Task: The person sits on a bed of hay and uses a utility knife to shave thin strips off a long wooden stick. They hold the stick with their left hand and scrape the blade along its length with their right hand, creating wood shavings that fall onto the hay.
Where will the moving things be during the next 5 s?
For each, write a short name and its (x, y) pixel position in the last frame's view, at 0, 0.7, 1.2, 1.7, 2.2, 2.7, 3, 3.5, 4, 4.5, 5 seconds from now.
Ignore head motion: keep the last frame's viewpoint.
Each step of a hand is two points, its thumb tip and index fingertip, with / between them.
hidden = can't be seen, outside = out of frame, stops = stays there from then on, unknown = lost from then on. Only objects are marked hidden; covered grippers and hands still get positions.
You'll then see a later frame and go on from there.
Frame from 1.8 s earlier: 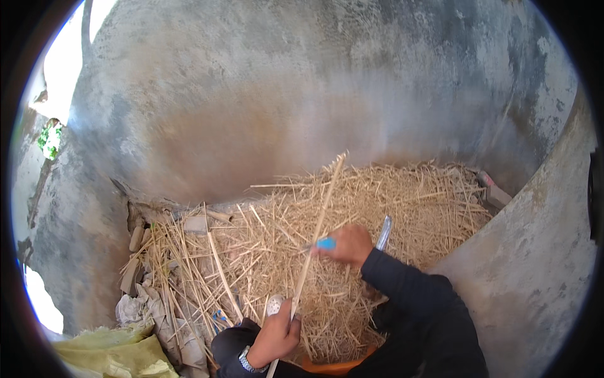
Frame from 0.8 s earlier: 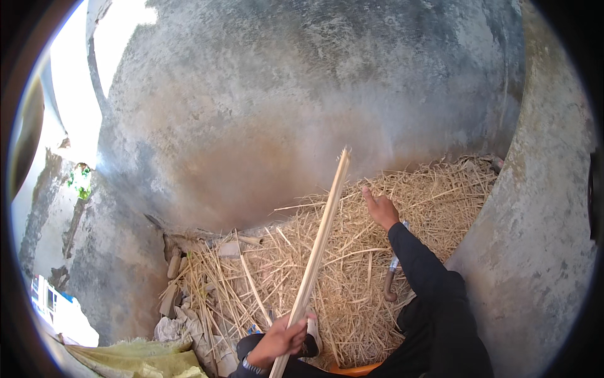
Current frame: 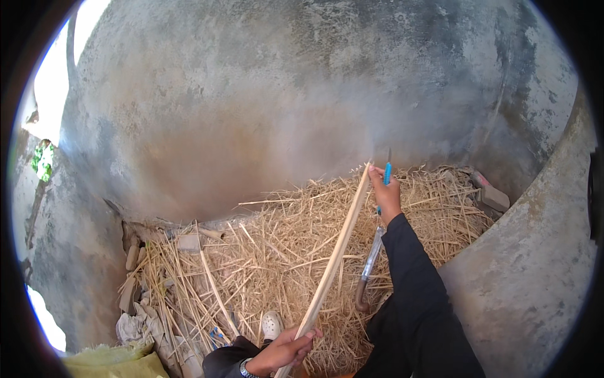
long pale wooden stick: (331, 270) (309, 286) (259, 279) (279, 272) (286, 273) (316, 275) (326, 272) (310, 291) (276, 273) (288, 272) (284, 271)
blue utility knife: (387, 178) (395, 183) (336, 217) (307, 269) (314, 260) (349, 194) (364, 192) (361, 199) (345, 217) (317, 256) (319, 242)
left hand: (311, 334)/(320, 337) (292, 342)/(303, 347) (262, 312)/(279, 320) (277, 300)/(293, 310) (289, 300)/(298, 315) (310, 323)/(316, 337) (313, 338)/(322, 348) (302, 325)/(306, 341) (275, 301)/(285, 318) (291, 298)/(297, 313) (288, 305)/(294, 320)
right hand: (372, 167)/(371, 169) (399, 165)/(397, 171) (321, 226)/(344, 230) (292, 282)/(317, 270) (299, 277)/(325, 255) (329, 203)/(353, 206) (345, 194)/(367, 202) (349, 197)/(371, 205) (328, 219)/(351, 231) (301, 272)/(329, 262) (302, 252)/(329, 247)

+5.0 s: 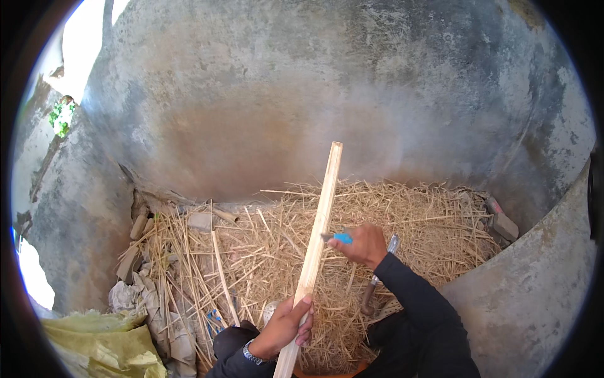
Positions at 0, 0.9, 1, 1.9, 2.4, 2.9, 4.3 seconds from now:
long pale wooden stick: (311, 262) (335, 283) (374, 281) (316, 272) (313, 272) (343, 286) (314, 275)
blue utility knife: (344, 239) (389, 192) (424, 206) (347, 235) (344, 236) (396, 192) (351, 222)
left hand: (310, 296)/(313, 312) (330, 331)/(327, 343) (332, 347)/(336, 353) (316, 298)/(316, 314) (314, 298)/(312, 312) (333, 325)/(328, 337) (316, 315)/(314, 325)
right hand: (328, 246)/(352, 245) (394, 190)/(408, 202) (406, 198)/(418, 208) (333, 239)/(347, 240) (328, 242)/(353, 239) (381, 189)/(397, 205) (337, 224)/(362, 233)

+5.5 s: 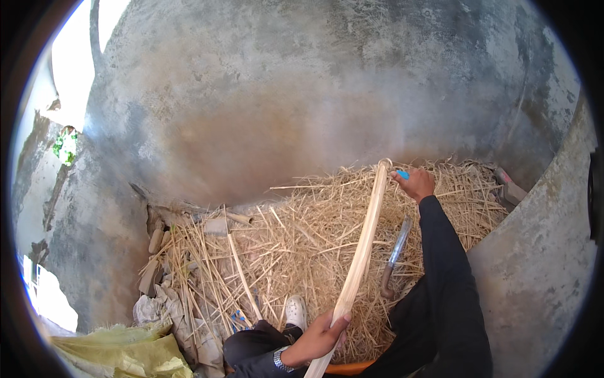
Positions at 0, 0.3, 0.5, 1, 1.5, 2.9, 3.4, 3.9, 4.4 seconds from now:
long pale wooden stick: (357, 270) (349, 272) (346, 271) (389, 265) (313, 262) (313, 263) (343, 253) (312, 259) (326, 264)
blue utility knife: (403, 174) (395, 185) (388, 193) (369, 217) (345, 246) (335, 268) (337, 265) (340, 262) (358, 215)
left hand: (349, 315)/(346, 325) (347, 302)/(346, 315) (346, 298)/(346, 310) (348, 334)/(346, 342) (318, 297)/(317, 293) (311, 299)/(320, 297) (330, 325)/(336, 318) (309, 295)/(319, 289) (321, 304)/(327, 301)
right hand: (389, 176)/(410, 186) (389, 169)/(400, 192) (379, 172)/(391, 197) (419, 174)/(427, 191) (333, 250)/(357, 246) (321, 276)/(347, 261) (336, 230)/(360, 234) (327, 268)/(351, 255) (339, 228)/(362, 227)

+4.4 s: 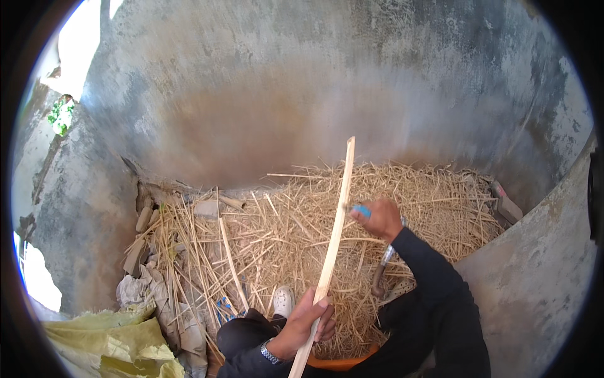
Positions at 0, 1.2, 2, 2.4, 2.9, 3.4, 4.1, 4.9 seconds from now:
long pale wooden stick: (330, 259) (319, 259) (331, 265) (388, 264) (334, 250) (333, 253) (344, 255) (327, 258)
blue utility knife: (362, 211) (339, 260) (362, 213) (363, 220) (364, 230) (370, 201) (383, 187) (355, 236)
left hand: (323, 300)/(328, 297) (321, 299)/(319, 290) (327, 316)/(325, 307) (350, 338)/(348, 325) (332, 308)/(327, 296) (329, 310)/(324, 301) (337, 318)/(332, 308) (328, 301)/(326, 295)
right hand: (343, 222)/(364, 223) (327, 265)/(351, 254) (344, 219)/(364, 222) (402, 169)/(407, 182) (348, 243)/(374, 239) (351, 217)/(374, 222) (370, 187)/(388, 199) (342, 244)/(365, 244)

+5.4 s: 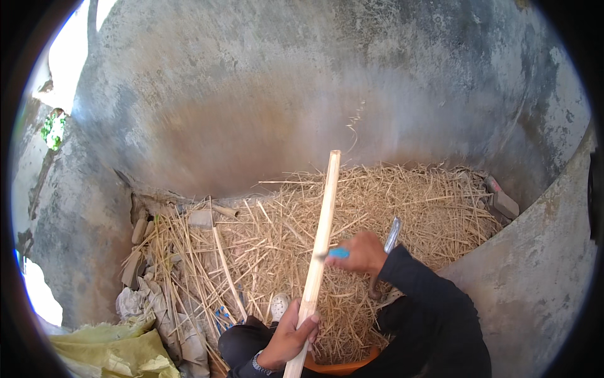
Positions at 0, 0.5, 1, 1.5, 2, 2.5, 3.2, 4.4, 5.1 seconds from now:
long pale wooden stick: (316, 266) (324, 266) (323, 266) (332, 265) (387, 268) (354, 272) (378, 261) (351, 256) (312, 245)
blue utility knife: (340, 253) (357, 219) (347, 247) (373, 193) (385, 191) (397, 189) (416, 187) (394, 192) (361, 214)
left hand: (322, 315)/(320, 310) (322, 320)/(321, 314) (324, 323)/(323, 314) (326, 335)/(326, 319) (346, 354)/(350, 339) (338, 353)/(337, 338) (358, 354)/(353, 334) (358, 283)/(354, 277) (322, 247)/(328, 243)
right hand: (332, 254)/(355, 249) (338, 235)/(363, 238) (337, 244)/(361, 245) (358, 199)/(378, 210) (413, 171)/(425, 185) (387, 186)/(399, 200) (407, 190)/(412, 193) (382, 174)/(382, 193) (383, 224)/(399, 220)

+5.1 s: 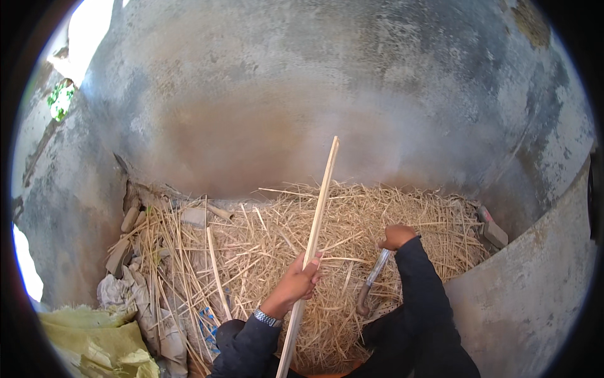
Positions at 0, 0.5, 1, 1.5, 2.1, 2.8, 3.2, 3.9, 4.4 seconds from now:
long pale wooden stick: (309, 257) (304, 259) (306, 272) (308, 268) (317, 274) (319, 272) (326, 273) (330, 280) (304, 254)
blue utility knife: (357, 232) (332, 245) (341, 233) (324, 263) (355, 226) (353, 241) (376, 209) (386, 205) hidden
left hand: (318, 260)/(323, 257) (306, 270)/(311, 267) (309, 287)/(305, 276) (311, 290)/(304, 277) (313, 302)/(308, 289) (315, 307)/(307, 287) (315, 312)/(311, 294) (319, 316)/(318, 303) (300, 280)/(311, 279)
right hand: (374, 243)/(389, 240) (323, 244)/(340, 245) (325, 243)/(346, 247) (319, 258)/(341, 260) (340, 234)/(359, 246) (342, 242)/(359, 252) (370, 206)/(384, 221) (384, 202)/(396, 214) (374, 199)/(378, 216)

